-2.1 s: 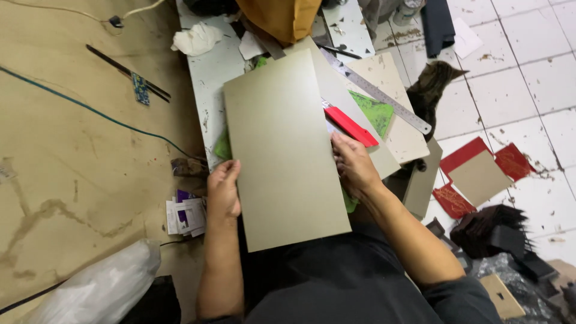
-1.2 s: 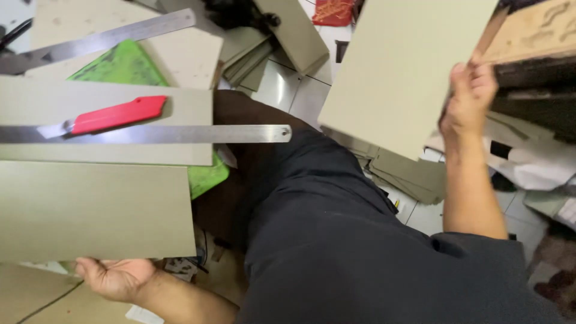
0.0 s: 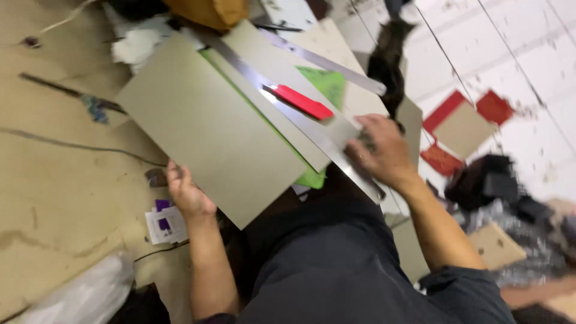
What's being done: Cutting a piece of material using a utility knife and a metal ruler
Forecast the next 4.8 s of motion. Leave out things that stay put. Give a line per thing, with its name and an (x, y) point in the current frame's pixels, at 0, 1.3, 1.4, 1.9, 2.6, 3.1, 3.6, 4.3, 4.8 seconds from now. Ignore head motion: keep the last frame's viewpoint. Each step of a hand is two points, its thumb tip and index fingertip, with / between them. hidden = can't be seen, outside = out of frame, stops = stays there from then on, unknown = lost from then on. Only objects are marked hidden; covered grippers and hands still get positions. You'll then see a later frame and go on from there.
narrow grey cardboard strip: (279, 90) (279, 90) (287, 102) (256, 120) (322, 77) (526, 289) outside (537, 234) hidden
stack of large grey cardboard sheets: (409, 126) (409, 126) (409, 126) (409, 126) (409, 126) (409, 126) (409, 126) (434, 126) (423, 117)
red utility knife: (299, 101) (300, 85) (300, 83) (303, 83) (329, 82) stops
long steel ruler: (292, 117) (284, 77) (284, 76) (280, 76) (379, 121) stops
left hand: (182, 168)/(172, 159) (273, 114)/(254, 110) (269, 108)/(252, 110) (259, 126)/(253, 123) (300, 172)/(293, 162) (354, 176)/(352, 152) (358, 168)/(356, 147) (378, 152)/(371, 103) (368, 161)/(350, 115)
right hand: (352, 143)/(357, 119) (310, 97)/(313, 80) (309, 96)/(312, 79) (310, 95)/(310, 79) (371, 145)/(365, 128) (517, 318)/(521, 313) outside (400, 173)/(411, 174) (394, 155)/(400, 153)

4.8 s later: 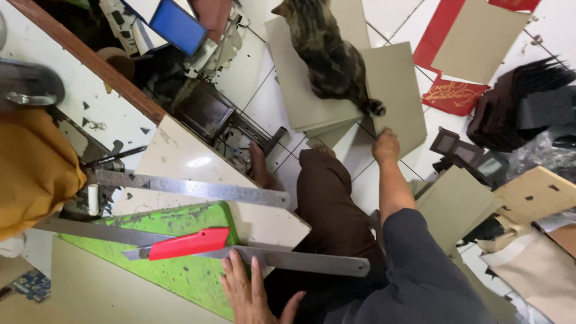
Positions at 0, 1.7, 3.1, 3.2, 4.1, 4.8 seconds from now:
grey cardboard template sheet: (117, 293) (117, 293) outside outside outside outside
stack of large grey cardboard sheets: (392, 97) outside outside outside outside outside
left hand: (304, 292)/(252, 259) outside outside outside outside outside
right hand: (377, 143)/(385, 136) outside outside outside (257, 303)/(256, 306) outside

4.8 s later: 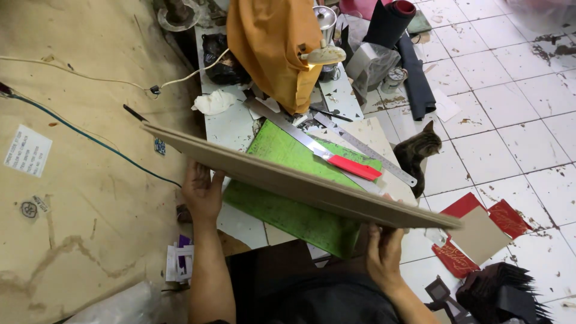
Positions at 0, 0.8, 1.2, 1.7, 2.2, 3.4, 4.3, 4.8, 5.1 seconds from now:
grey cardboard template sheet: (297, 193) (300, 197) (298, 199) (295, 198) (289, 193) (264, 217) (273, 217) stops
stack of large grey cardboard sheets: (301, 180) (306, 177) (304, 178) (315, 173) (283, 168) (269, 177) (298, 196) stops
red utility knife: (349, 166) (349, 166) (349, 166) (349, 166) (349, 166) (349, 166) (349, 166) (342, 158) (390, 192)
long steel ruler: (326, 155) (326, 155) (326, 155) (326, 155) (326, 155) (326, 155) (326, 155) (326, 155) (354, 173)
left hand: (221, 169)/(201, 150) (219, 177)/(201, 162) (217, 174)/(202, 160) (218, 172)/(200, 159) (210, 166)/(203, 155) (177, 166)/(175, 166) (245, 146)/(236, 152) (247, 146)/(243, 144) (247, 147)/(243, 145)
right hand: (375, 228)/(393, 208) (390, 226)/(390, 213) (388, 225)/(393, 209) (385, 221)/(388, 205) (387, 227)/(395, 209) (366, 253)/(371, 261) (320, 269)/(318, 279) (348, 171)/(356, 156) (377, 206)/(401, 194)

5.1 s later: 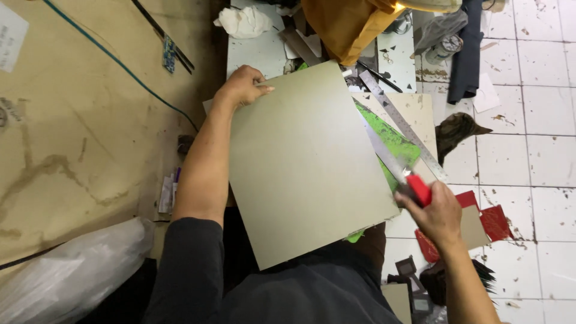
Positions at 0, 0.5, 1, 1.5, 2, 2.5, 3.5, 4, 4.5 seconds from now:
grey cardboard template sheet: (281, 178) (281, 178) (280, 178) (293, 163) (295, 159) (293, 154) (295, 158) (290, 162) (292, 163)
stack of large grey cardboard sheets: (311, 162) (312, 161) (311, 162) (326, 152) (324, 149) (318, 148) (321, 152) (332, 160) (331, 161)
red utility knife: (418, 187) (427, 192) (441, 204) (383, 235) (394, 224) (404, 180) (413, 169) (380, 110) (382, 110)
long steel ruler: (387, 157) (394, 149) (380, 126) (350, 140) (346, 153) stops
left hand: (270, 91)/(265, 88) (270, 91)/(261, 95) (270, 94)/(259, 97) (295, 81)/(285, 74) (284, 74)/(274, 59) (266, 218)/(250, 200) (247, 194)/(231, 179) (235, 110)/(226, 99) (235, 110)/(226, 98)
right hand: (398, 198)/(427, 192) (426, 202)/(434, 181) (433, 215)/(438, 186) (375, 242)/(387, 219) (383, 226)/(390, 211) (398, 186)/(404, 180) (399, 177)/(409, 173) (375, 125)/(381, 110) (377, 123)/(381, 109)

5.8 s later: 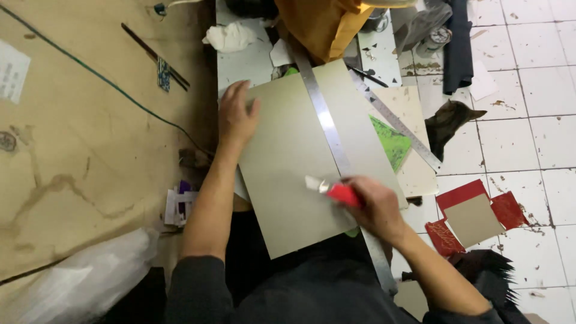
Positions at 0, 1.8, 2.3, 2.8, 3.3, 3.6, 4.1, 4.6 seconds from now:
red utility knife: (340, 193) (384, 240) (379, 257) (355, 248) stops
long steel ruler: (337, 148) (340, 161) (336, 156) (315, 156) (317, 155) (317, 155) (317, 160) (318, 163)
right hand: (343, 201)/(346, 187) (367, 250)/(388, 246) (369, 261)/(377, 231) (348, 254)/(361, 219) (347, 251)/(356, 219) stops

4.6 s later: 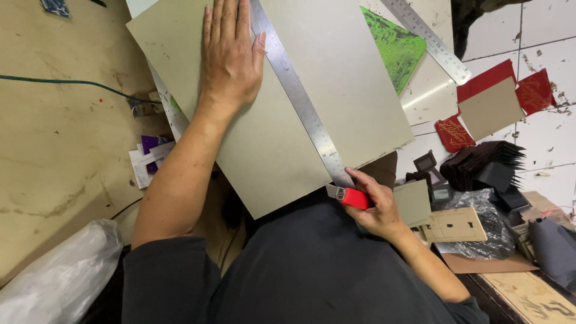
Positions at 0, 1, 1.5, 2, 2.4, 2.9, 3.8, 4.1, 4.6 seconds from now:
long steel ruler: (297, 97) (295, 89) stops

